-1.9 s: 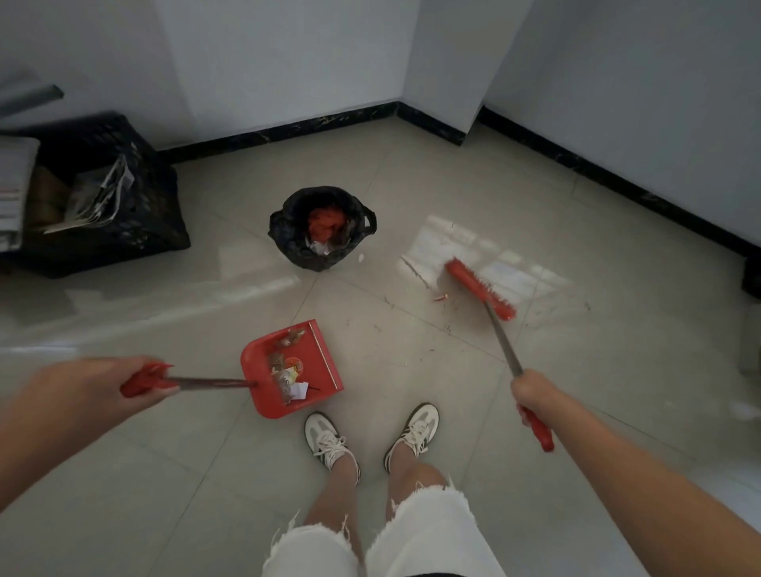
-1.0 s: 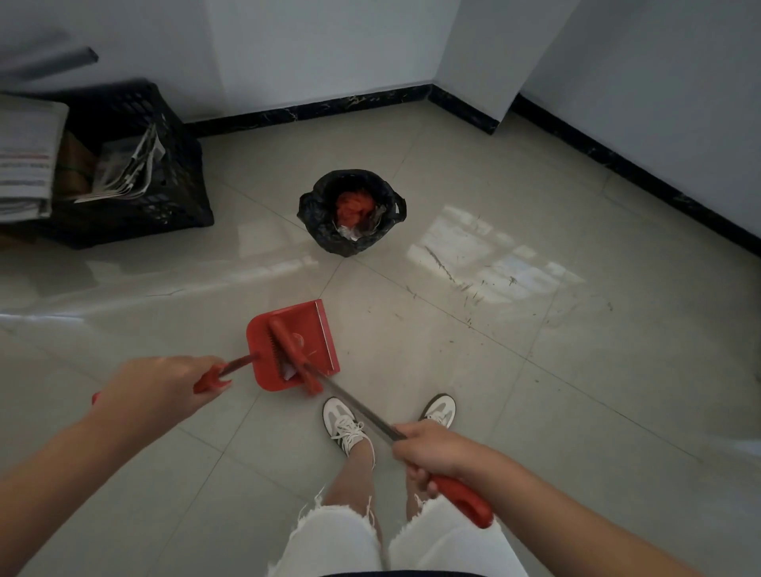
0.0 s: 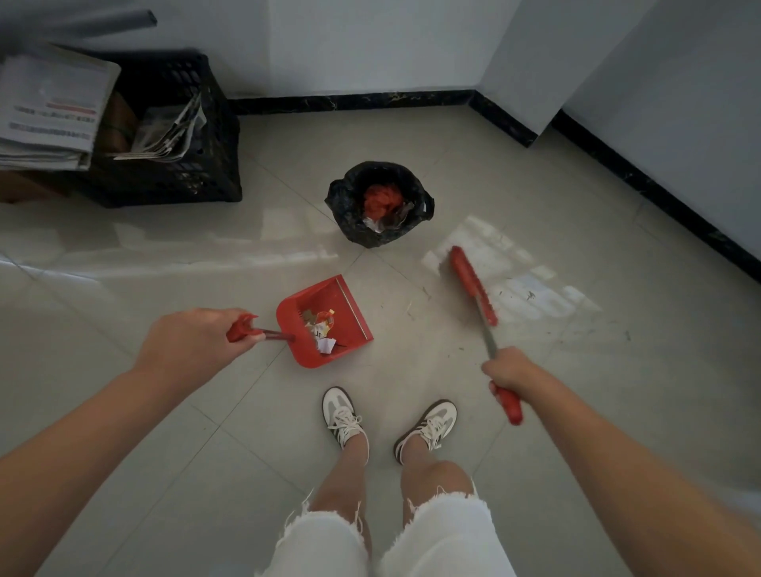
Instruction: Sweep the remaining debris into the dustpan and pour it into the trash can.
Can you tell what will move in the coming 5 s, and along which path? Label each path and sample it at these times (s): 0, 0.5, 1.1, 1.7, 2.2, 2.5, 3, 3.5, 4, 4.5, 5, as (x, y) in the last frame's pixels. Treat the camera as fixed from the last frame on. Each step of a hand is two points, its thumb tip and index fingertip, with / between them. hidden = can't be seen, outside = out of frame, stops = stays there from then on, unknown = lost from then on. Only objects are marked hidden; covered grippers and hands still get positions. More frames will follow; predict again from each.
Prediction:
red broom with metal handle: (482, 315) (377, 373) (467, 412) (434, 491) (213, 453) (133, 460) (260, 452) (175, 459) (208, 461) (368, 477) (412, 469)
red long-handled dustpan: (314, 325) (314, 327) (300, 366) (174, 379) (139, 370) (126, 370) (133, 370) (151, 361) (112, 366) (122, 363) (342, 257)
left hand: (258, 338)/(244, 327) (280, 344)/(266, 340) (184, 397)/(159, 387) (80, 360)/(72, 343) (99, 367)/(89, 357) (95, 366)/(90, 353) (94, 356)/(88, 344) (102, 356)/(98, 345) (82, 358)/(75, 347) (10, 305)/(6, 282) (74, 236)/(73, 269)
right hand: (496, 374)/(496, 385) (450, 480)/(423, 450) (539, 540)/(522, 493) outside (178, 563)/(177, 544) outside/(126, 569) outside/(235, 555) outside/(175, 562) outside (381, 556)/(385, 567) (442, 558)/(451, 568)

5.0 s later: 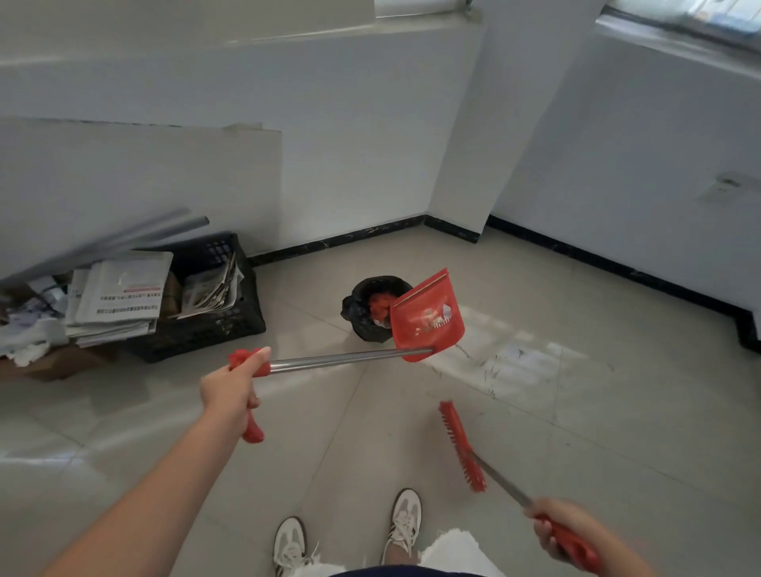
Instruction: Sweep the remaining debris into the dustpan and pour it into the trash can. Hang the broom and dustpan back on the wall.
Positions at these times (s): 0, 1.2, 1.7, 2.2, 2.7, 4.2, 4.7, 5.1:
red broom with metal handle: (487, 469) (493, 431) (492, 432) (553, 418) (617, 397) (586, 262) (604, 251) (621, 250)
red long-handled dustpan: (414, 328) (395, 307) (415, 291) (597, 330) (556, 320) (548, 277) (563, 279) (594, 272)
left hand: (272, 349)/(265, 371) (300, 448)/(307, 458) (304, 450)/(297, 478) (438, 279)/(415, 300) (541, 302)/(516, 295) (552, 296)/(563, 298) (568, 301)/(562, 301) (582, 283)/(577, 282)
right hand: (531, 526)/(539, 526) (543, 473)/(543, 468) (550, 470)/(559, 468) (591, 449)/(603, 446) (641, 426)/(650, 421) (589, 271)/(591, 265) (615, 266)/(605, 250) (624, 252)/(619, 245)

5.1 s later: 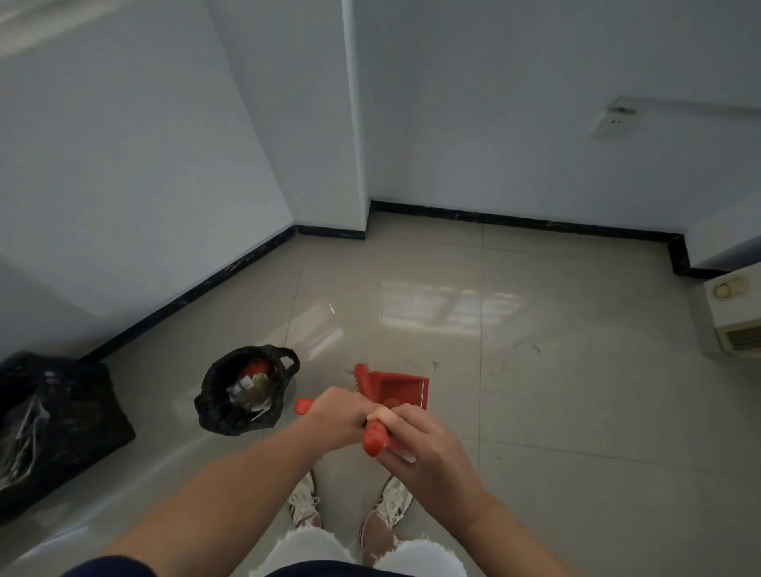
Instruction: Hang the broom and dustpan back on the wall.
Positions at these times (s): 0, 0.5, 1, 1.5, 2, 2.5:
red broom with metal handle: (373, 426) (373, 222) outside outside outside outside
red long-handled dustpan: (397, 391) (390, 340) (262, 79) (253, 11) (262, 41) (277, 98)
left hand: (379, 419)/(369, 422) (386, 245)/(369, 233) (282, 21)/(271, 30) outside outside outside/(254, 3)
right hand: (374, 435)/(374, 411) (367, 129)/(364, 98) outside outside outside outside

